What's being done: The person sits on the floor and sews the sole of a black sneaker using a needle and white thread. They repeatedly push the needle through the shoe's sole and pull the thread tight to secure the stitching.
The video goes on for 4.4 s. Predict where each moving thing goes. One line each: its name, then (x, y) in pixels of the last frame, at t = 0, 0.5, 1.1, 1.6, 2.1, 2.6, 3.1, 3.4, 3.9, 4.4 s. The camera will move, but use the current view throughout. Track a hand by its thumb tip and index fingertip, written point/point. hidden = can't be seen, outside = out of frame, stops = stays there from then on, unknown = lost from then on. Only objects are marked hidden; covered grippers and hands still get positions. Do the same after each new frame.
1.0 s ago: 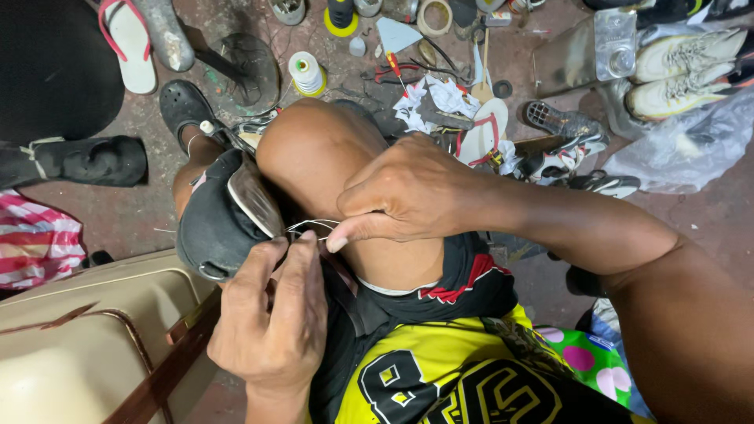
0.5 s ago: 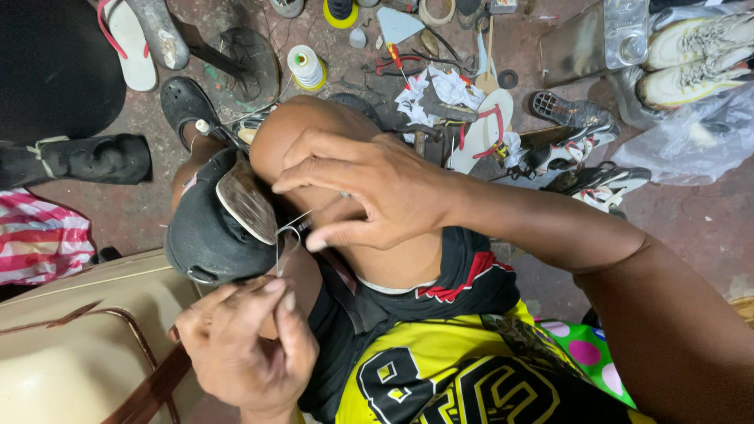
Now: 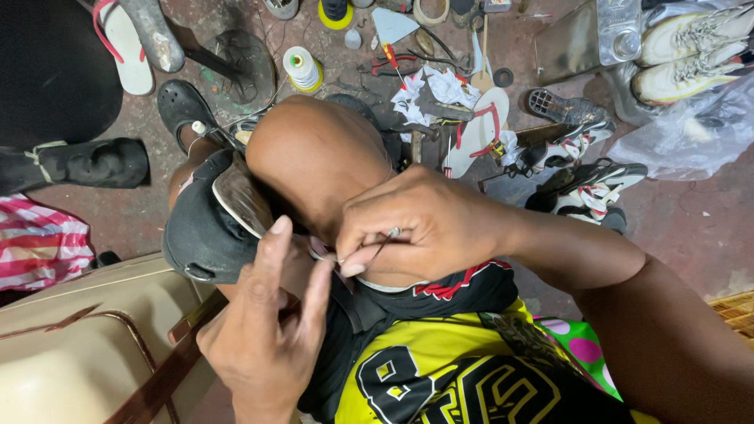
wooden-handled stitching awl: (392, 234) (397, 110) (412, 182) (428, 244) (362, 249) (359, 255) (357, 260) (445, 210) (376, 226) (349, 222)
white thread: (320, 251) (328, 230) (314, 248) (344, 258) (318, 243) (330, 232) (326, 222) (347, 219) (313, 225) (305, 219)
left hand: (322, 263)/(274, 225) (368, 278)/(258, 236) (376, 292)/(258, 238) (379, 278)/(280, 223) (381, 275)/(280, 239) (397, 275)/(290, 218) (384, 279)/(287, 230) (216, 296)/(185, 280) (209, 290)/(213, 322) (240, 250)/(252, 262)
right hand: (355, 265)/(349, 256) (386, 161)/(382, 153) (386, 189)/(366, 146) (379, 260)/(371, 247) (337, 226)/(343, 220) (507, 47)/(519, 40) (374, 257)/(345, 207) (442, 227)/(397, 182) (349, 281)/(324, 199) (319, 274)/(288, 191)

